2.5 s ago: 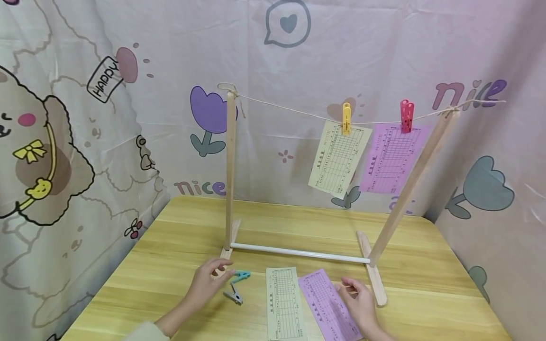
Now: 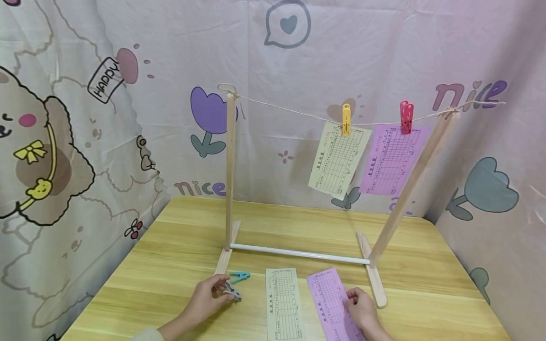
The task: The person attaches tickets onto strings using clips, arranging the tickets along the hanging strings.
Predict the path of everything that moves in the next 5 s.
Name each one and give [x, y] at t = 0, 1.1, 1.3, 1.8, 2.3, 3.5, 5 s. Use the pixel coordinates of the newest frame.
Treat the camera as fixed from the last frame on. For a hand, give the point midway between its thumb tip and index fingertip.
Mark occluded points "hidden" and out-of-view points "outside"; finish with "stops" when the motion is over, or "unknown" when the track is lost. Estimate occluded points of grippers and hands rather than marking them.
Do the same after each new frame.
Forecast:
purple paper ticket: [334, 306] [331, 303] [330, 300] [325, 291] [318, 276] [302, 235] [296, 187]
gray clothespin: [233, 292] [232, 278] [231, 273] [232, 258] [236, 236] [243, 188] [273, 132]
left hand: [226, 293] [226, 278] [226, 273] [227, 258] [231, 235] [238, 185] [272, 125]
right hand: [343, 305] [338, 297] [336, 293] [332, 283] [326, 268] [314, 228] [310, 182]

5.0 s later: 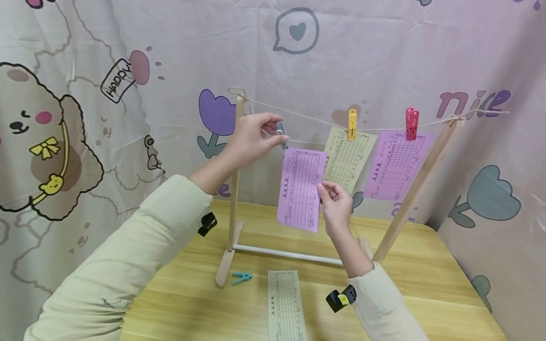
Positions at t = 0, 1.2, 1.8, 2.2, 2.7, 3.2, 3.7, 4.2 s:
purple paper ticket: [301, 189] [299, 171] stops
gray clothespin: [282, 134] [309, 89] [308, 108] [305, 109] [301, 115] [307, 119] [305, 122] [307, 125]
left hand: [280, 128] [311, 88] [308, 103] [304, 101] [300, 106] [307, 110] [307, 112] [309, 116]
right hand: [315, 185] [313, 166] [313, 169] [313, 170] [312, 166] [316, 166] stops

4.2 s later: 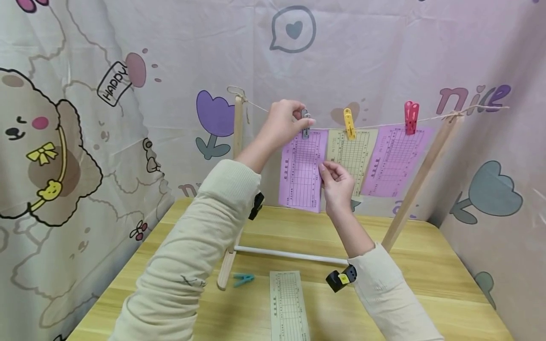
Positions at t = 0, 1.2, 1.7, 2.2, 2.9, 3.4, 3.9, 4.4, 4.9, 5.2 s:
purple paper ticket: [303, 170] [297, 155] stops
left hand: [307, 115] [264, 149] [248, 182] [239, 218] [234, 255] [232, 275] [232, 283] stops
right hand: [316, 163] [320, 200] [318, 222] [314, 249] [307, 283] [304, 294] [297, 303] [298, 304] [303, 301] [302, 301]

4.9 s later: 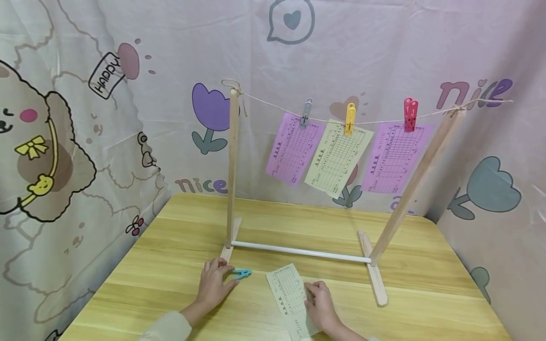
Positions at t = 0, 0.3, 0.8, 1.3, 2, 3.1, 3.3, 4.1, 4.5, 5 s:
pale yellow paper ticket: [293, 302] [293, 303] [295, 302] [296, 300] [294, 302] [287, 278] [284, 270] [279, 245] [274, 230] [268, 210]
teal clothespin: [242, 274] [242, 274] [242, 273] [239, 268] [236, 255] [232, 227] [232, 224] [235, 194] [235, 179] [235, 154]
left hand: [230, 279] [231, 280] [230, 277] [232, 269] [228, 256] [223, 226] [224, 223] [226, 190] [225, 173] [228, 147]
right hand: [300, 296] [299, 296] [303, 297] [303, 298] [298, 294] [293, 268] [292, 262] [288, 238] [285, 225] [280, 206]

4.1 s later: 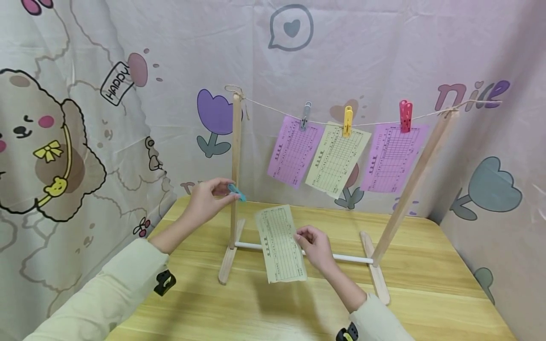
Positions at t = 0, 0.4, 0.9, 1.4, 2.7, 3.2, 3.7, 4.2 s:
pale yellow paper ticket: [281, 243] [275, 229] [269, 210] [267, 189] [261, 155] [261, 154] [262, 155] [263, 159]
teal clothespin: [237, 193] [238, 178] [237, 155] [247, 134] [259, 95] [261, 93] [262, 101] [260, 104]
left hand: [229, 191] [228, 174] [231, 149] [242, 126] [252, 87] [257, 83] [259, 92] [258, 92]
right hand: [289, 238] [286, 224] [281, 206] [279, 187] [273, 155] stops

